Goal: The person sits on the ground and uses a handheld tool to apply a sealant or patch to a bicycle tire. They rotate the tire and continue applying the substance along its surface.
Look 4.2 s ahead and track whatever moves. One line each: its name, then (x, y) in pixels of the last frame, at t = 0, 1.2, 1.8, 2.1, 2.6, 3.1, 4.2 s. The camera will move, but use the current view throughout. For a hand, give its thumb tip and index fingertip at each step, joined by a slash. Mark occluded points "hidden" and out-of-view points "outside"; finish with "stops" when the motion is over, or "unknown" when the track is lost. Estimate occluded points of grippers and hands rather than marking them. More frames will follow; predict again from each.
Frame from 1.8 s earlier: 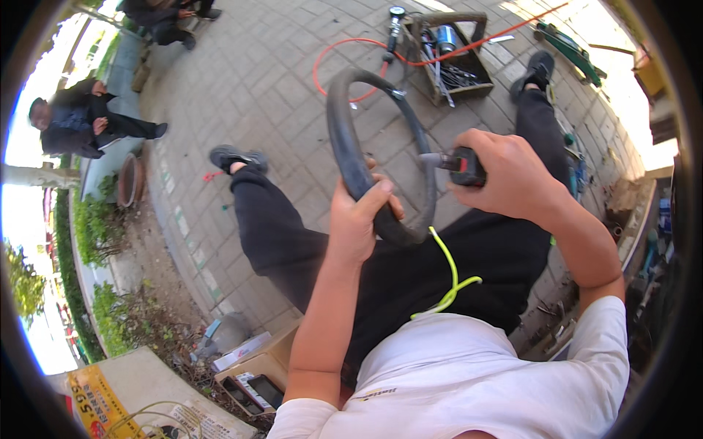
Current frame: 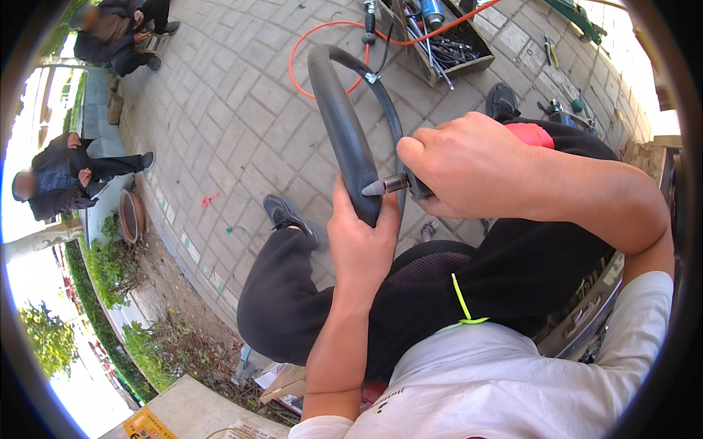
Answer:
black rubber inner tube: (345, 132) (300, 105) (302, 124) (315, 100) (327, 118) (329, 134) (331, 138)
cordless rotary grinder with red handle: (416, 181) (432, 123) (418, 139) (393, 131) (391, 181) (399, 213) (395, 214)
left hand: (392, 188)/(373, 184) (315, 126)/(308, 119) (342, 175)/(296, 120) (355, 181)/(317, 126) (378, 203)/(334, 149) (404, 234)/(337, 167) (397, 234)/(333, 171)
right hand: (430, 180)/(435, 163) (440, 148)/(443, 107) (422, 159)/(430, 125) (402, 155)/(406, 116) (410, 198)/(411, 157) (406, 232)/(415, 195) (408, 236)/(413, 195)

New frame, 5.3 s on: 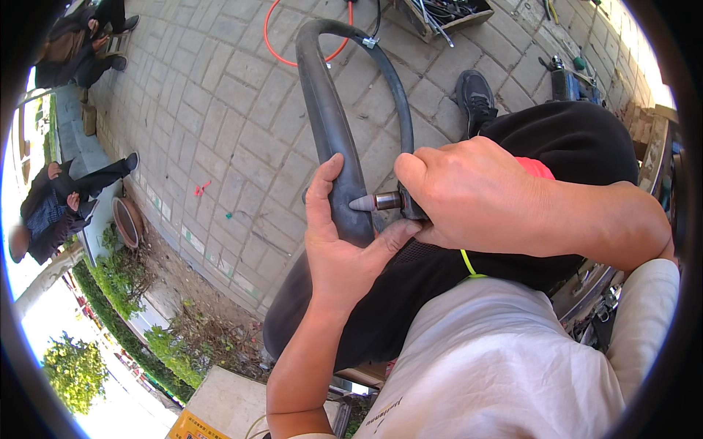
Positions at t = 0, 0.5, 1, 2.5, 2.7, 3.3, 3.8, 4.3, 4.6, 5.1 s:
left hand: (413, 228)/(336, 162) (412, 229)/(327, 161) (420, 236)/(335, 158) (423, 235)/(338, 159) (423, 233)/(338, 157) (418, 240)/(333, 157) (413, 235)/(333, 161) (420, 239)/(324, 156) (412, 228)/(315, 152) (414, 227)/(325, 161)
right hand: (423, 227)/(432, 184) (422, 227)/(431, 186) (426, 230)/(435, 188) (432, 213)/(435, 191) (430, 219)/(437, 188) (424, 232)/(436, 191) (425, 226)/(434, 187) (425, 235)/(437, 193) (429, 220)/(442, 177) (426, 226)/(437, 185)

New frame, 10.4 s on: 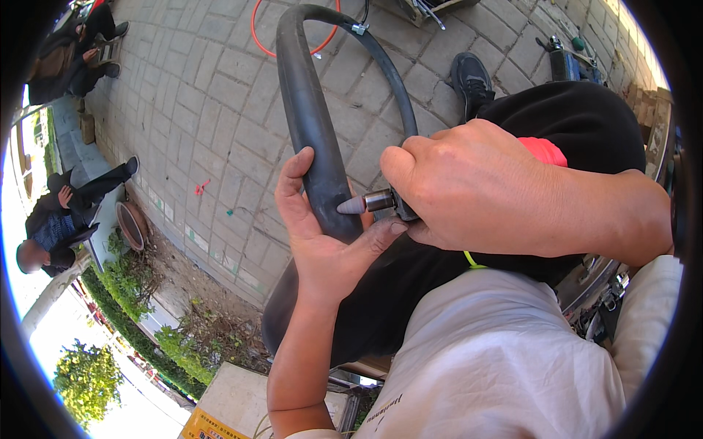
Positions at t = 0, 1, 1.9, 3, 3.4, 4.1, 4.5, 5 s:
black rubber inner tube: (310, 116) (310, 115) (317, 120) (316, 127) stops
left hand: (406, 228)/(304, 152) (409, 231)/(306, 150) (316, 200)/(309, 144) (292, 167)/(360, 189) stops
right hand: (421, 223)/(430, 179) (423, 227)/(432, 184) (422, 223)/(430, 186) (432, 212)/(435, 180) (431, 216)/(437, 183) (431, 217)/(438, 185) (432, 212)/(438, 181) (429, 219)/(437, 185)

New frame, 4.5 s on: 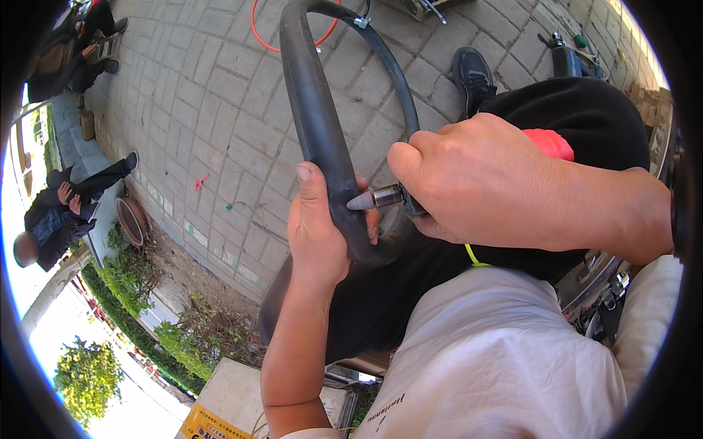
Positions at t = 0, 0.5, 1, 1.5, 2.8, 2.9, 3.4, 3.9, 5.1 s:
cordless rotary grinder with red handle: (411, 201) (410, 206) (410, 203) (410, 200) (411, 203) (411, 203) (415, 198) (417, 200) (418, 188)
left hand: (290, 159)/(359, 183) (288, 159)/(359, 180) (287, 161)/(358, 175) (296, 161)/(361, 178) (295, 160)/(362, 177) (295, 160)/(361, 178) (294, 161)/(358, 178) (288, 157)/(357, 169) (290, 150)/(357, 175)

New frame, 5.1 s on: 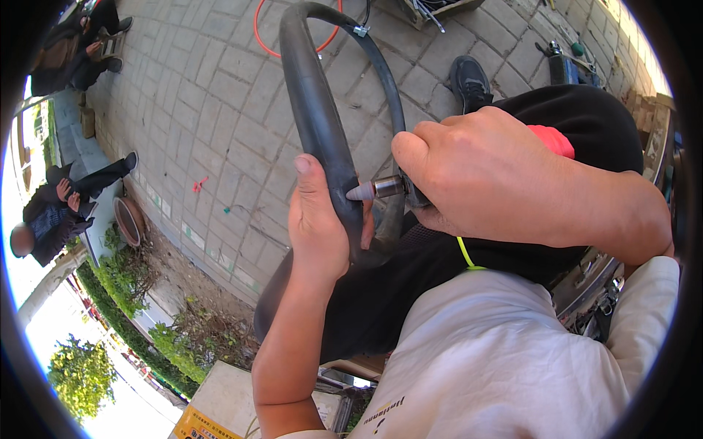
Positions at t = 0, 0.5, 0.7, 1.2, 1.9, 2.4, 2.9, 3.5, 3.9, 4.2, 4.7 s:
left hand: (291, 151)/(355, 178) (293, 148)/(355, 175) (294, 148)/(356, 178) (299, 148)/(358, 179) (298, 148)/(357, 179) (305, 150)/(363, 186) (306, 148)/(360, 184) (308, 149)/(359, 184) (306, 148)/(356, 182) (321, 152)/(352, 182) (315, 154)/(351, 187)

